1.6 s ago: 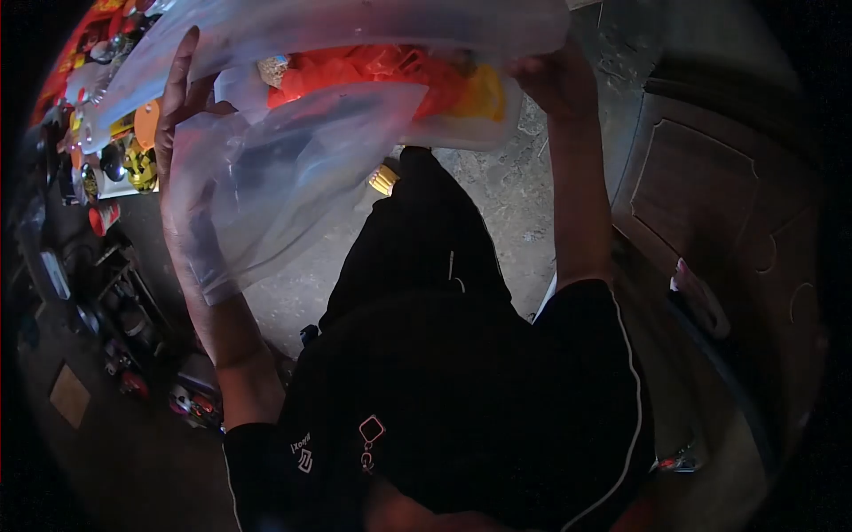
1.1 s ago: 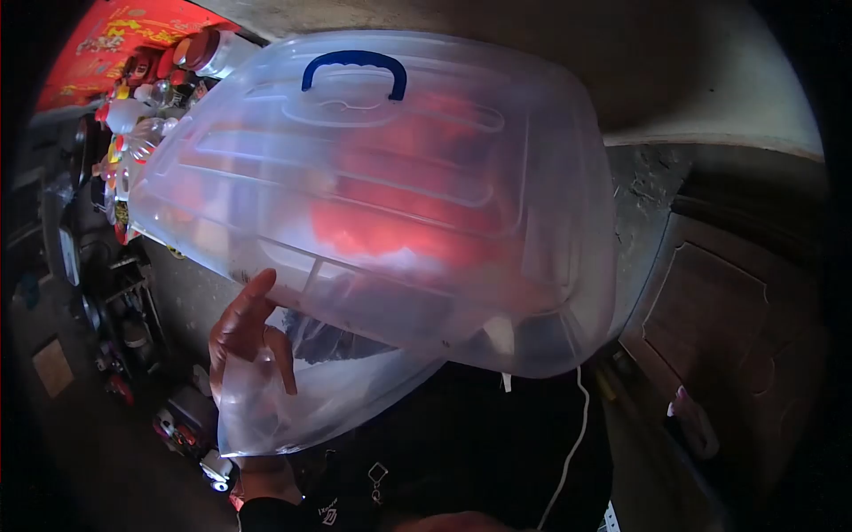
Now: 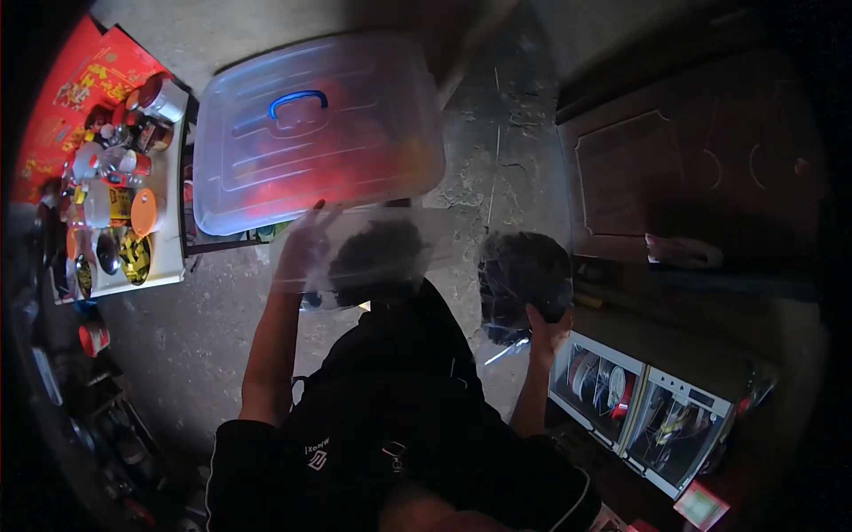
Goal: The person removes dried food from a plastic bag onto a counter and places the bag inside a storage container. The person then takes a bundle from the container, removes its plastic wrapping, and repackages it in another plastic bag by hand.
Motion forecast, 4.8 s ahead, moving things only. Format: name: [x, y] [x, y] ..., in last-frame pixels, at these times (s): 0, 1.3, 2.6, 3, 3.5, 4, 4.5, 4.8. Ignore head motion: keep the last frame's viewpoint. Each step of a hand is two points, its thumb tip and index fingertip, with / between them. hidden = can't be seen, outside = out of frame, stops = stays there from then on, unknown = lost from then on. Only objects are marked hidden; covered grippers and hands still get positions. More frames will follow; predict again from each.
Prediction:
flat clear zip bag: [362, 255] [347, 391] [368, 320] [368, 348] [391, 340] [264, 251] [254, 138] [271, 123]
round bundle of dried seaweed in clear plastic bag: [524, 282] [363, 123] [363, 123] [363, 123] [361, 124] [357, 122] [386, 120] [386, 124]
dark disc of dried seaweed: [378, 262] [379, 407] [362, 316] [372, 367] [384, 367] [243, 279] [221, 131] [240, 130]
left hand: [314, 231]/[323, 201] [324, 417]/[318, 412] [392, 385]/[369, 391] [373, 452]/[360, 449] [366, 409]/[367, 409] [181, 336]/[175, 338] [284, 120]/[250, 97] [381, 121]/[372, 95]
right hand: [528, 305]/[561, 298] [404, 203]/[389, 173] [377, 369]/[374, 362] [372, 304]/[373, 299] [392, 148]/[383, 132] [374, 114]/[368, 82] [410, 100]/[397, 83] [401, 105]/[394, 94]

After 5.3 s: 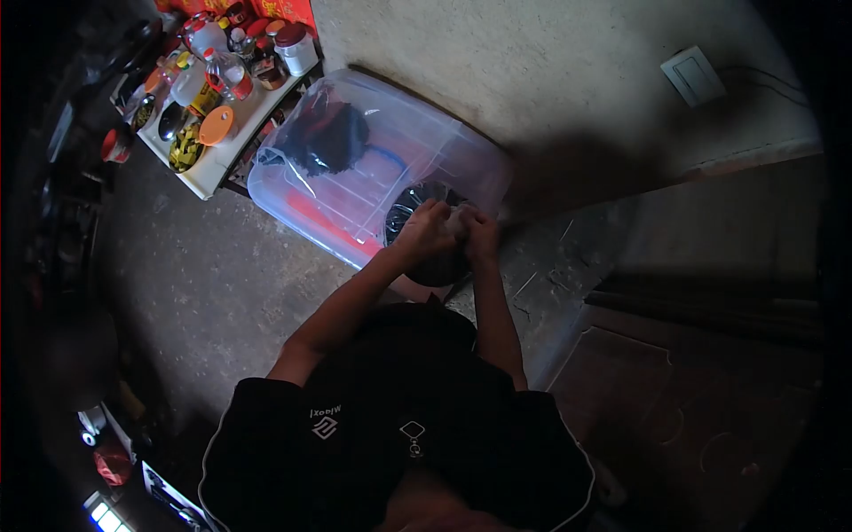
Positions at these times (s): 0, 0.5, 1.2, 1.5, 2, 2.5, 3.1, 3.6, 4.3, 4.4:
round bundle of dried seaweed in clear plastic bag: [429, 233] [458, 219] [533, 336] [522, 345] [521, 380] [442, 400] [242, 400] [258, 463] [310, 436] [306, 432]
left hand: [452, 239]/[447, 216] [480, 239]/[477, 227] [526, 360]/[538, 359] [495, 366]/[508, 363] [534, 404]/[527, 366] [456, 443]/[467, 422] [228, 436]/[222, 424] [211, 482]/[205, 469] [215, 486]/[217, 476] [210, 484]/[216, 475]
right hand: [462, 211]/[460, 206] [499, 212]/[499, 204] [579, 354]/[578, 349] [604, 354]/[607, 345] [567, 428]/[565, 432] [516, 349]/[510, 320] [343, 452]/[334, 438] [316, 432]/[311, 417] [322, 425]/[331, 417] [336, 443]/[345, 437]

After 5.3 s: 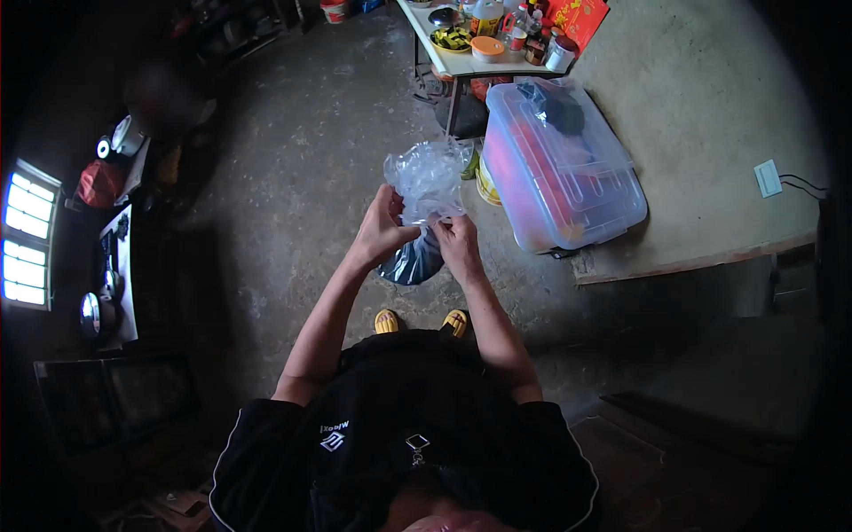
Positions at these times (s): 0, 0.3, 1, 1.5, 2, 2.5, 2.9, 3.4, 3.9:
round bundle of dried seaweed in clear plastic bag: [415, 239] [430, 254] [432, 248] [423, 281] [444, 278] [417, 282] [395, 268] [425, 273] [582, 218]
left hand: [419, 225]/[410, 192] [368, 202]/[379, 207] [386, 204]/[394, 197] [418, 245]/[419, 226] [383, 258]/[394, 257] [402, 255]/[424, 261] [338, 234]/[358, 234] [370, 229]/[396, 236] [521, 155]/[544, 185]
right hand: [427, 215]/[431, 201] [503, 215]/[494, 213] [537, 254]/[499, 253] [429, 263]/[437, 240] [497, 273]/[485, 265] [500, 274]/[501, 260] [406, 310]/[410, 314] [441, 292]/[454, 244] [598, 249]/[611, 208]

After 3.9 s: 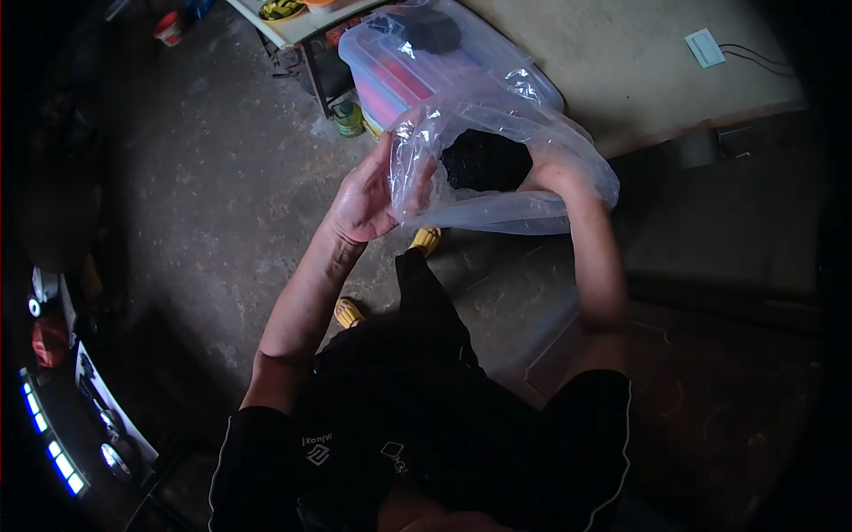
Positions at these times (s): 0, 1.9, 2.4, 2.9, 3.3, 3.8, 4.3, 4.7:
flat clear zip bag: [446, 43] [461, 3] [469, 3] [467, 4] [470, 9] [480, 4] stops
round bundle of dried seaweed in clear plastic bag: [490, 162] [508, 118] [508, 118] [508, 118] [508, 118] [516, 117] [560, 88] [544, 149]
dark disc of dried seaweed: [430, 31] [459, 14] [486, 10] [510, 42] [560, 50] [627, 30] [605, 51] [590, 124]
left hand: [375, 133]/[420, 160] [499, 48]/[506, 29] [504, 43]/[511, 25] [505, 48]/[506, 28] [504, 48]/[500, 31] [525, 58]/[513, 45] [559, 23]/[561, 35] [603, 71]/[600, 75]
right hand: [522, 193]/[523, 134] [472, 38]/[474, 43] [505, 52]/[504, 52] [525, 76]/[520, 75] [569, 107]/[567, 90] [635, 85]/[623, 80] [592, 81]/[578, 64] [590, 142]/[576, 137]

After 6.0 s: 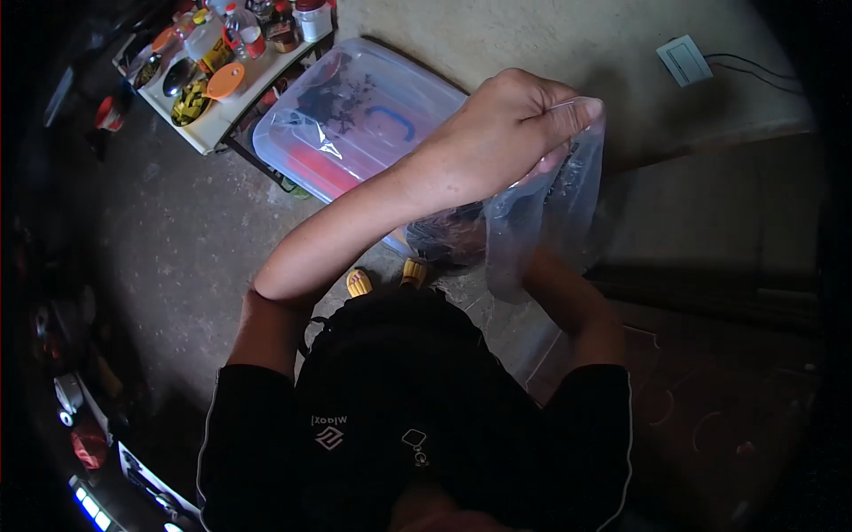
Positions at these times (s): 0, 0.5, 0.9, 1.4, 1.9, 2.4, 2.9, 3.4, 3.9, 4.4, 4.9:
round bundle of dried seaweed in clear plastic bag: [477, 229] [485, 231] [486, 218] [466, 223] [463, 218] [465, 247] [438, 231] [392, 249] [321, 281] [292, 332] [359, 384]
left hand: [593, 107]/[578, 140] [612, 119]/[618, 143] [552, 71]/[576, 83] [417, 246]/[421, 211] [508, 226]/[517, 210] [502, 264]/[515, 199] [477, 257]/[489, 231] [401, 236]/[409, 207] [314, 263]/[317, 240] [280, 317]/[280, 297] [395, 406]/[395, 390]
right hand: [436, 229]/[429, 221] [501, 262]/[487, 252] [527, 258]/[512, 234] [503, 264]/[521, 241] [494, 223]/[496, 206] [523, 234]/[524, 219] [455, 212]/[471, 183] [551, 210]/[545, 191] [405, 285]/[400, 270] [447, 329]/[437, 327] [419, 377]/[409, 366]

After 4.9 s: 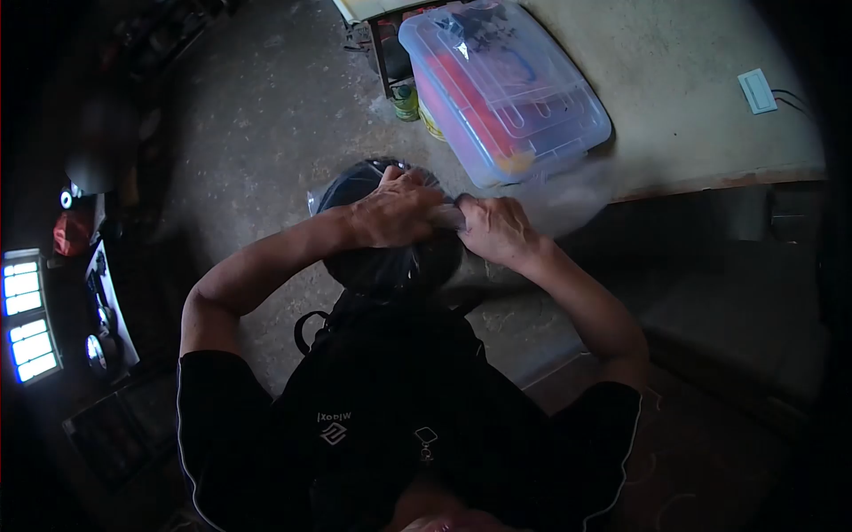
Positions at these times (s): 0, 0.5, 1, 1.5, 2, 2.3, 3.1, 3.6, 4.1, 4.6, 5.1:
round bundle of dried seaweed in clear plastic bag: [389, 233] [321, 202] [252, 210] [252, 204] [267, 253] [302, 237] [446, 284] [396, 169] [343, 243] [327, 231] [284, 237]
left hand: [428, 233]/[437, 218] [355, 217]/[365, 204] [273, 207]/[280, 196] [294, 221]/[302, 206] [310, 228]/[328, 235] [323, 209]/[343, 198] [421, 211]/[448, 205] [379, 203]/[391, 196] [343, 230]/[344, 228] [318, 226]/[341, 204] [285, 215]/[295, 195]
right hand: [466, 221]/[463, 204] [429, 278]/[388, 272] [314, 237]/[317, 183] [343, 228]/[281, 231] [326, 276]/[291, 223] [415, 224]/[423, 207] [404, 310]/[405, 286] [412, 202]/[429, 199] [366, 236]/[368, 228] [358, 235]/[342, 205] [272, 223]/[264, 204]

